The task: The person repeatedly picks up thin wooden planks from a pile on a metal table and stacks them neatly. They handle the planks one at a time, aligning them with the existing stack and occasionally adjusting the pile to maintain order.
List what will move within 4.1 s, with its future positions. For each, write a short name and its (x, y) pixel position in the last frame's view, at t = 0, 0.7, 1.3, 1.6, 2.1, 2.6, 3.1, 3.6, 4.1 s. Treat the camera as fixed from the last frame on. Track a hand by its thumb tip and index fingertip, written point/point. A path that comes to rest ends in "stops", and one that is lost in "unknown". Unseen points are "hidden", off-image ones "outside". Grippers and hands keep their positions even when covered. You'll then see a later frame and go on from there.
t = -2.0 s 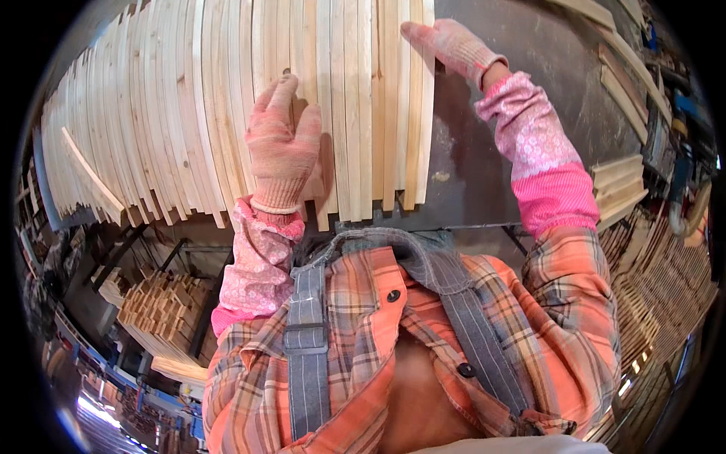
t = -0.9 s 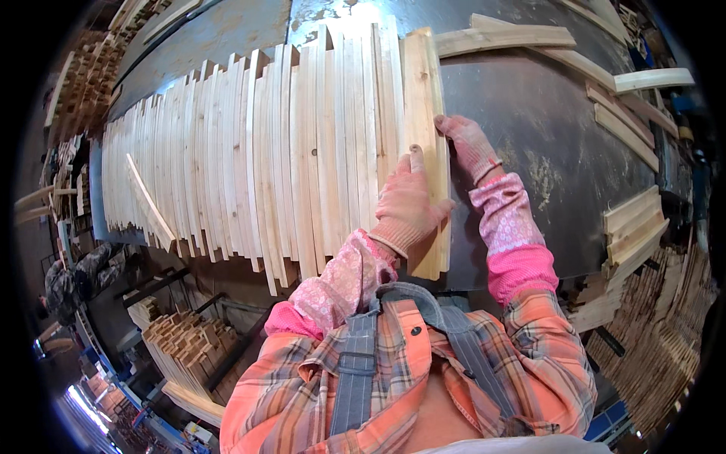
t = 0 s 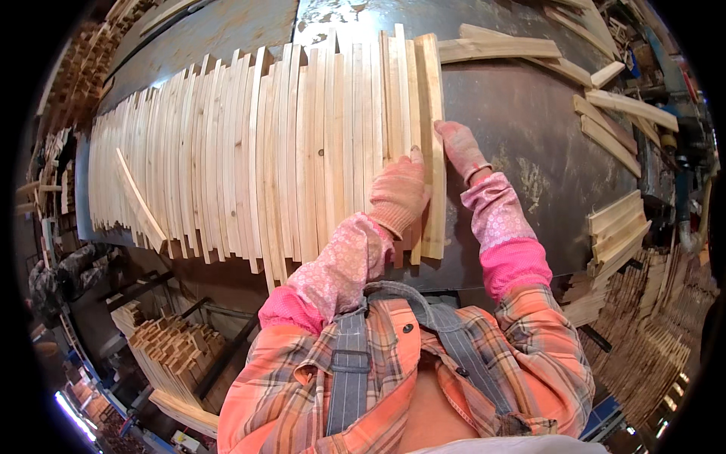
row of pale wooden planks: (267, 159) (267, 159) (267, 159) (267, 159) (267, 159) (267, 159) (246, 157) (230, 182) (276, 196)
thin pale wooden plank: (140, 201) (140, 201) (140, 201) (140, 201) (140, 201) (137, 210) (137, 198) (148, 224) hidden
yellowish wooden plank: (420, 148) (406, 144) (435, 147) (418, 148) (134, 215) (138, 213) (142, 190) (155, 219) hidden
left hand: (429, 185)/(411, 160) (408, 182)/(404, 160) (451, 181)/(415, 142) (441, 180)/(432, 158) (144, 214)/(145, 210) (162, 212)/(139, 221) (186, 220)/(164, 219) (233, 239)/(208, 231) (382, 213)/(373, 196)
right hand: (432, 125)/(435, 132) (398, 149)/(423, 118) (438, 139)/(434, 135) (455, 130)/(445, 128) (438, 112)/(442, 114) (435, 99)/(433, 116) (398, 112)/(414, 112) (339, 161)/(348, 155) (419, 182)/(421, 169)

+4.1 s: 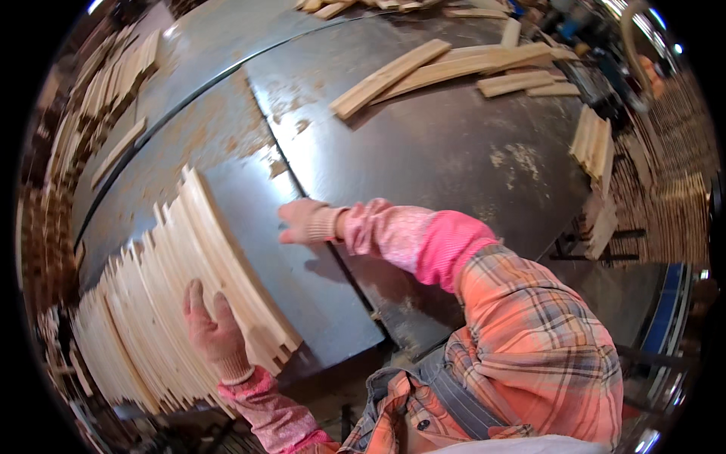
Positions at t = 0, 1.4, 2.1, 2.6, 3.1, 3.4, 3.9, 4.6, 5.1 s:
small bundle of wooden planks: hidden (363, 145) (348, 199) (343, 198) (277, 223) (238, 275) (231, 268) stops
curved tan wooden plank: hidden hidden hidden (425, 67) (425, 67) (425, 67) (425, 67) (409, 67) (364, 42)
long curved wooden plank: hidden hidden (374, 94) (416, 46) stops
curved pale wooden plank: hidden hidden hidden hidden hidden hidden hidden (397, 15) (463, 12)
left hand: (217, 299)/(196, 282) (390, 204)/(337, 177) (341, 215)/(369, 196) (344, 208)/(337, 209) (291, 221)/(253, 212) (239, 277)/(208, 265) (353, 166)/(319, 160) (351, 158)/(319, 151) (329, 165)/(296, 165)
right hand: (283, 238)/(289, 219) (436, 26)/(431, 6) (432, 66)/(417, 51) (339, 189)/(349, 180) (348, 250)/(350, 231) (390, 236)/(384, 225) (449, 70)/(441, 53) (449, 26)/(448, 22) (400, 21)/(401, 4)

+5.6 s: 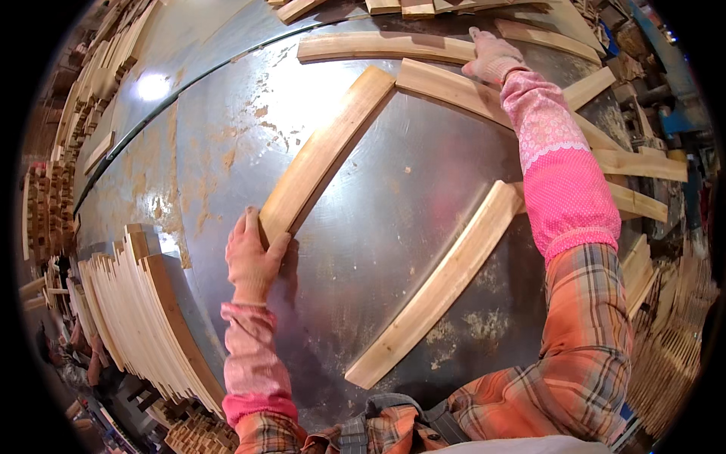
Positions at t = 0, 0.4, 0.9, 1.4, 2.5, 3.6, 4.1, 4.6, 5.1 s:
curved tan wooden plank: (323, 153) (254, 290) (276, 347) (283, 328) (205, 350) hidden hidden hidden hidden
long curved wooden plank: (391, 47) (371, 107) (334, 247) (308, 277) (240, 305) hidden hidden hidden hidden
curved pale wooden plank: (476, 100) (476, 100) (476, 100) (440, 172) (231, 323) hidden hidden hidden hidden
knotted wooden plank: (440, 289) (440, 289) (440, 289) (440, 289) (440, 289) (440, 289) (440, 289) (440, 289) (344, 291)
left hand: (283, 238)/(247, 210) (285, 337)/(246, 331) (293, 344)/(283, 326) (308, 330)/(279, 317) (233, 382)/(214, 368) (162, 390)/(160, 384) (124, 349)/(125, 347) (136, 329)/(131, 315) (332, 356)/(315, 322)
right hand: (468, 65)/(477, 33) (435, 133)/(438, 110) (331, 318)/(327, 294) (460, 195)/(441, 164) (208, 343)/(226, 326) (212, 341)/(222, 326) (212, 337)/(221, 324) (265, 351)/(293, 350) (300, 389)/(330, 358)

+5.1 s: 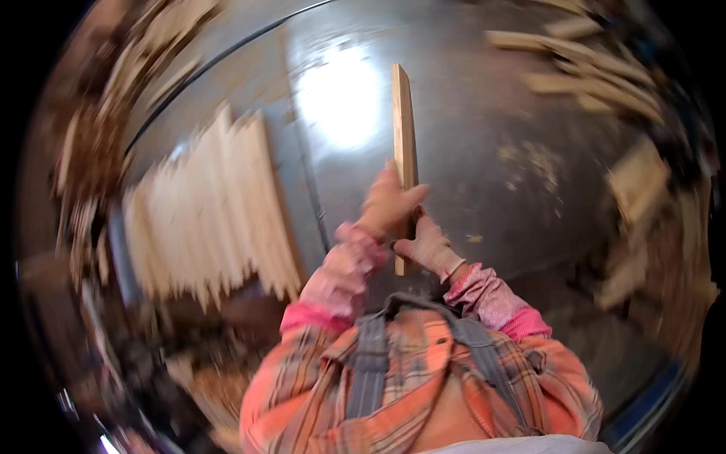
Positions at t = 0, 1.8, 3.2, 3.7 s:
knotted wooden plank: (404, 165) hidden (465, 161) (375, 173)
loose heap of curved planks: (584, 74) (550, 17) (502, 52) (488, 67)
left hand: (417, 187)/(393, 170) (497, 24)/(486, 15) (472, 184)/(451, 163) (379, 163)/(359, 162)
right hand: (392, 242)/(411, 208) (528, 59)/(546, 61) (486, 137)/(480, 146) (462, 110)/(464, 114)

